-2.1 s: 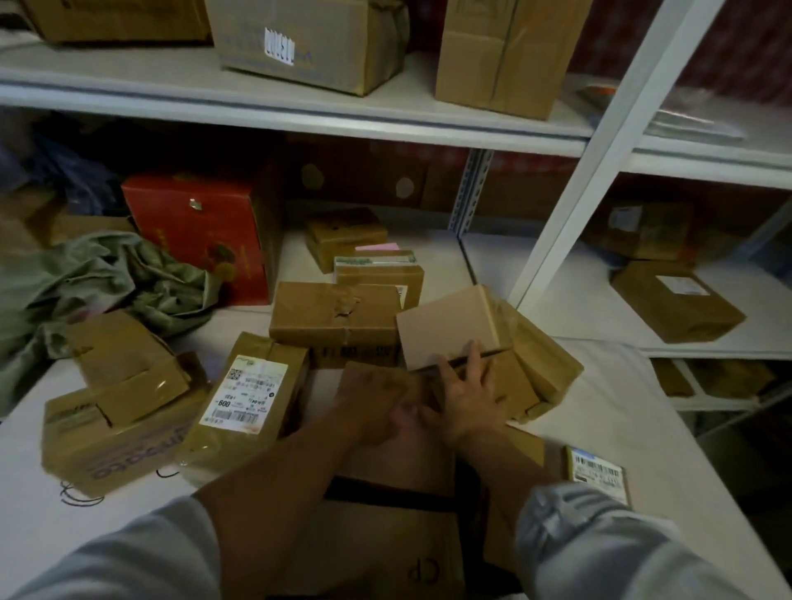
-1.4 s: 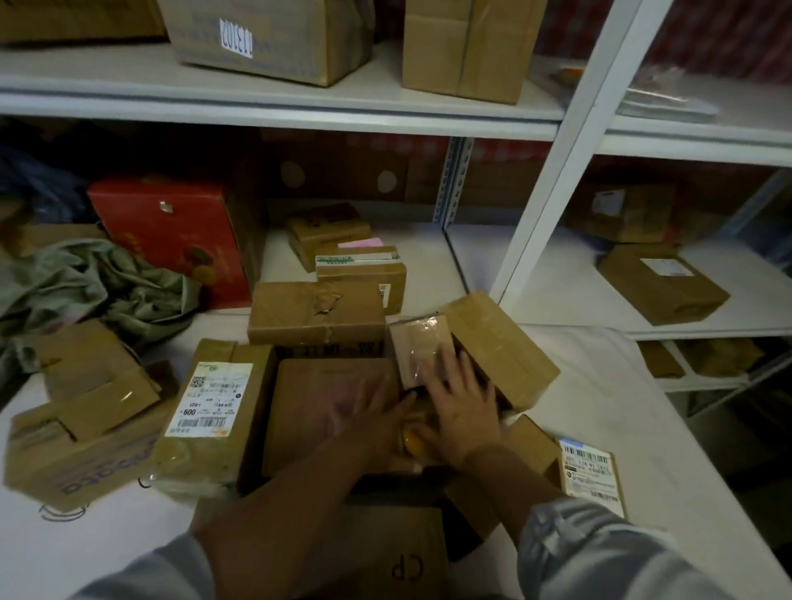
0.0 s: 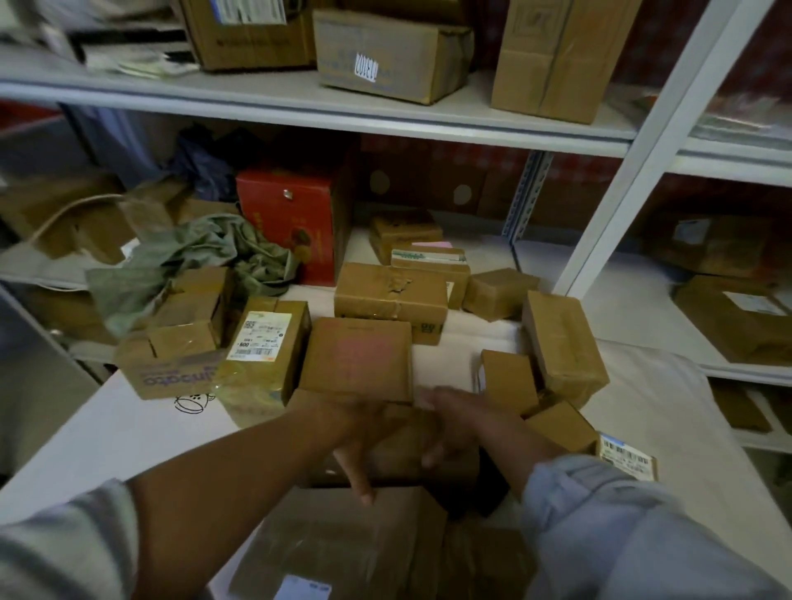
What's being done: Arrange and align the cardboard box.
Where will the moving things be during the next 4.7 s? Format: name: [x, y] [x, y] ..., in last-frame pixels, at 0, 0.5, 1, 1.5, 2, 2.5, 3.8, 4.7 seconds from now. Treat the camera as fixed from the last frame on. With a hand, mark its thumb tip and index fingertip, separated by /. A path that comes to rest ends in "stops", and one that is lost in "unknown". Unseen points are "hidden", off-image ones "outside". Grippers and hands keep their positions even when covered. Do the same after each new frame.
long clear-taped box with small label: [337, 547] [345, 526] [355, 504] [369, 356] [375, 334] [355, 328] stops
medium taped box with white label: [489, 563] [489, 563] [489, 563] [489, 563] [489, 563] [489, 563] [477, 554] [482, 346]
right hand: [422, 458]/[416, 394] [430, 438]/[436, 397] [436, 392]/[423, 385] [393, 298]/[399, 290] [395, 345]/[405, 339] [442, 432]/[445, 393] [505, 514]/[496, 462] [529, 331]/[527, 336]

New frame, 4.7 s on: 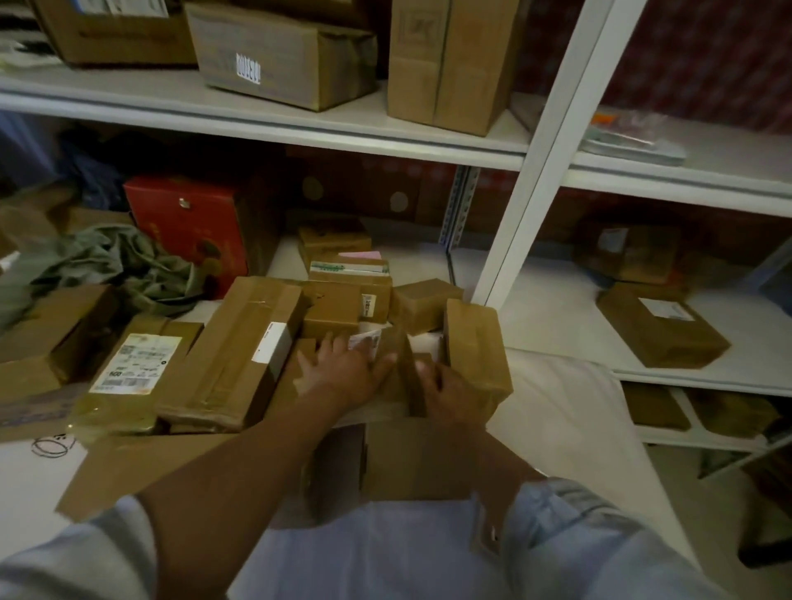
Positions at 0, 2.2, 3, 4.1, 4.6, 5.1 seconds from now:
oblong box with long shipping label: [476, 355] [513, 374] [553, 375] [591, 368] stops
small box with blue-marked label: [524, 497] [524, 497] [524, 497] [524, 497] [520, 527] [557, 453]
medium taped box with white label: [369, 371] [357, 358] stops
left hand: [392, 358]/[371, 337] [471, 363]/[463, 373] [513, 335]/[515, 334] unknown
right hand: [413, 355]/[423, 357] [533, 374]/[551, 376] [586, 365]/[562, 389] unknown

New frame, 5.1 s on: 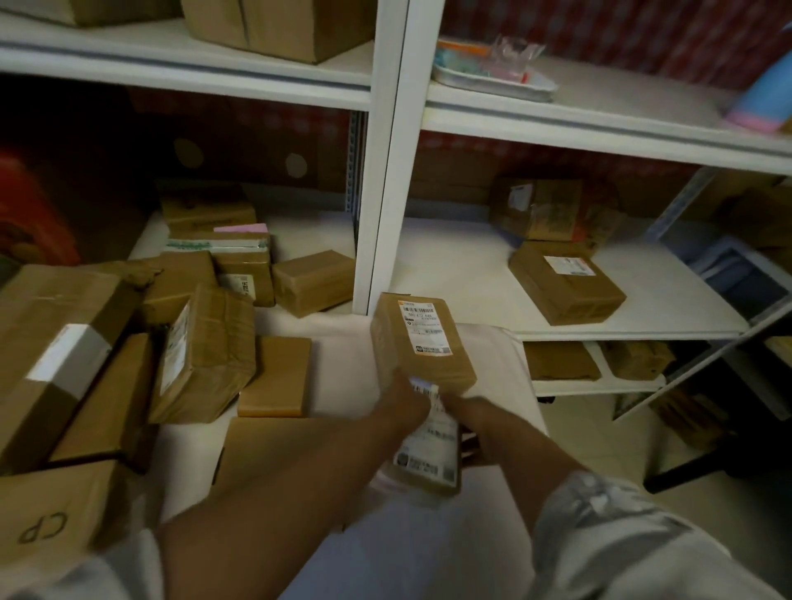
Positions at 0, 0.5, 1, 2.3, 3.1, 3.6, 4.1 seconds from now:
small box with blue-marked label: [428, 439] [428, 328] [457, 352] [380, 369] stops
small orange-taped box: [275, 376] [275, 376] [275, 376] [275, 376] [275, 376] [232, 367] [188, 358]
medium taped box with white label: [204, 355] [204, 355] [204, 355] [182, 350] [286, 307] [229, 344] [305, 332]
left hand: [419, 394]/[415, 371] [411, 317]/[412, 304] [447, 326]/[441, 339] [258, 309]/[240, 276] [206, 300]/[213, 315] [189, 290]/[196, 326] [255, 316]/[243, 318]
right hand: [436, 397]/[437, 424] [437, 303]/[439, 319] [454, 326]/[459, 357] [330, 341]/[341, 320] [306, 287]/[321, 293] [241, 323]/[254, 333] [315, 305]/[348, 303]

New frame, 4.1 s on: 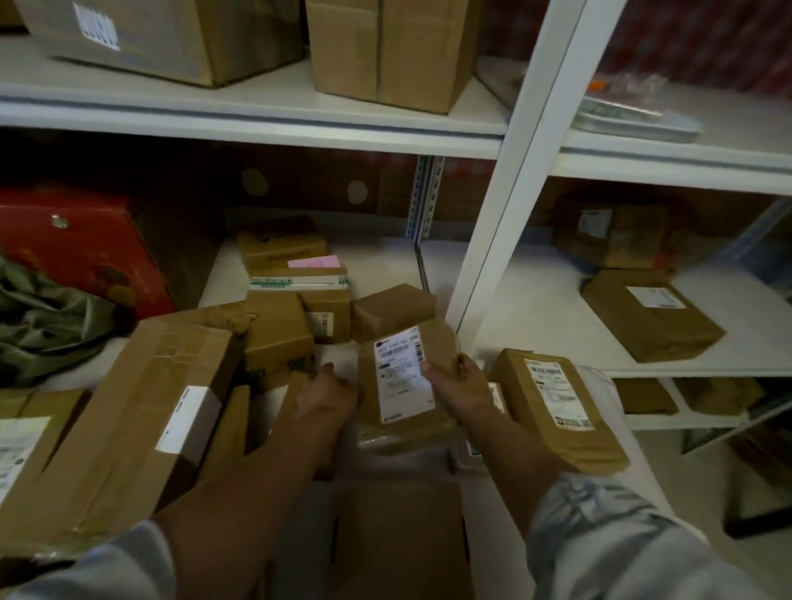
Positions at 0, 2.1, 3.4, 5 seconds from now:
small orange-taped box: [297, 414] [526, 560] [523, 529] [523, 529]
flat square cardboard box: [400, 542] [400, 542] [386, 596] [439, 579]
medium taped box with white label: [408, 384] [400, 423] stops
left hand: [359, 367]/[340, 365] [500, 536]/[499, 526] [300, 486]/[302, 516] [209, 423]/[197, 385]
right hand: [427, 359]/[451, 351] [545, 519]/[536, 537] [454, 468]/[477, 475] [313, 485]/[320, 458]

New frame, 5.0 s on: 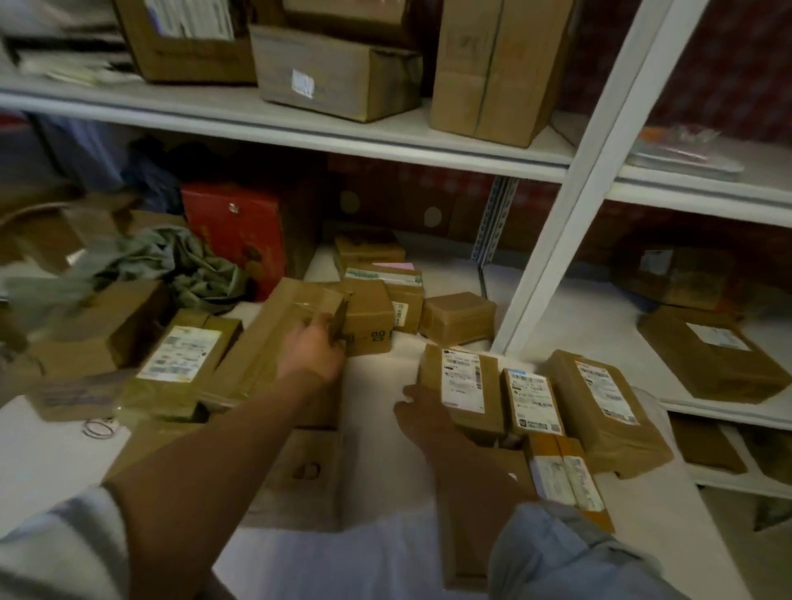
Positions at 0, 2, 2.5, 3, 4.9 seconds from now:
long clear-taped box with small label: [275, 344] [386, 367] [371, 389] [369, 382] [361, 385]
long box marked CP: [247, 476] [247, 476] [247, 476] [247, 476] [274, 555]
right hand: [400, 405]/[403, 394] [351, 416]/[388, 374] [395, 408]/[400, 408] [363, 402]/[369, 420] [355, 489]/[376, 484]

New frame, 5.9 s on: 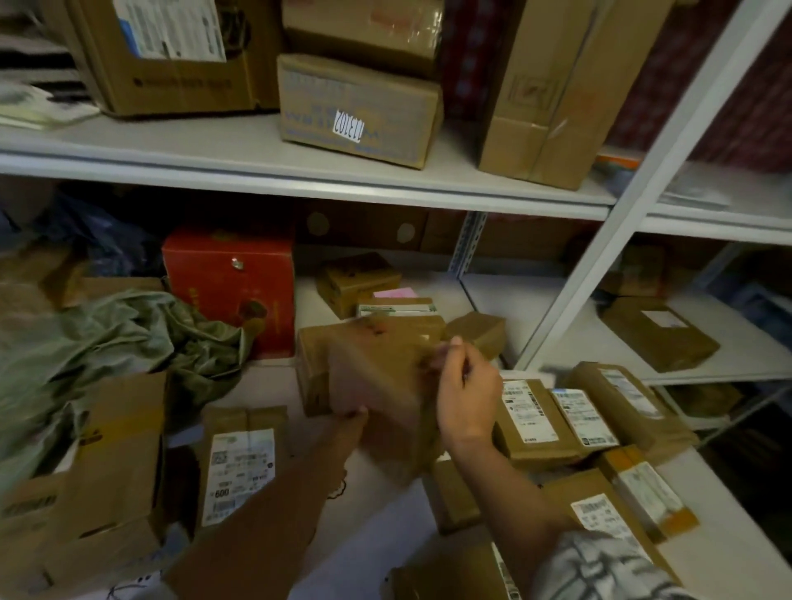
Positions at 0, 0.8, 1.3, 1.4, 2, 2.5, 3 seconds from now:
wide box with pink patch: [386, 393] [377, 427] [381, 433] [382, 443] [368, 442] [374, 435] [374, 435]
yellowish taped box with 600 label: [241, 476] [241, 476] [241, 476] [241, 476] [241, 476] [275, 455] [265, 430]
left hand: [355, 398]/[343, 412] [393, 413]/[329, 373] [355, 407]/[343, 402] [348, 422]/[353, 431] [299, 415]/[280, 378] [232, 419]/[237, 408] [266, 436]/[250, 426]
right hand: [455, 339]/[433, 349] [411, 429]/[399, 429] [423, 424]/[424, 433] [418, 432]/[426, 434] [360, 434]/[359, 426] [295, 437]/[294, 434] [269, 441]/[280, 430]

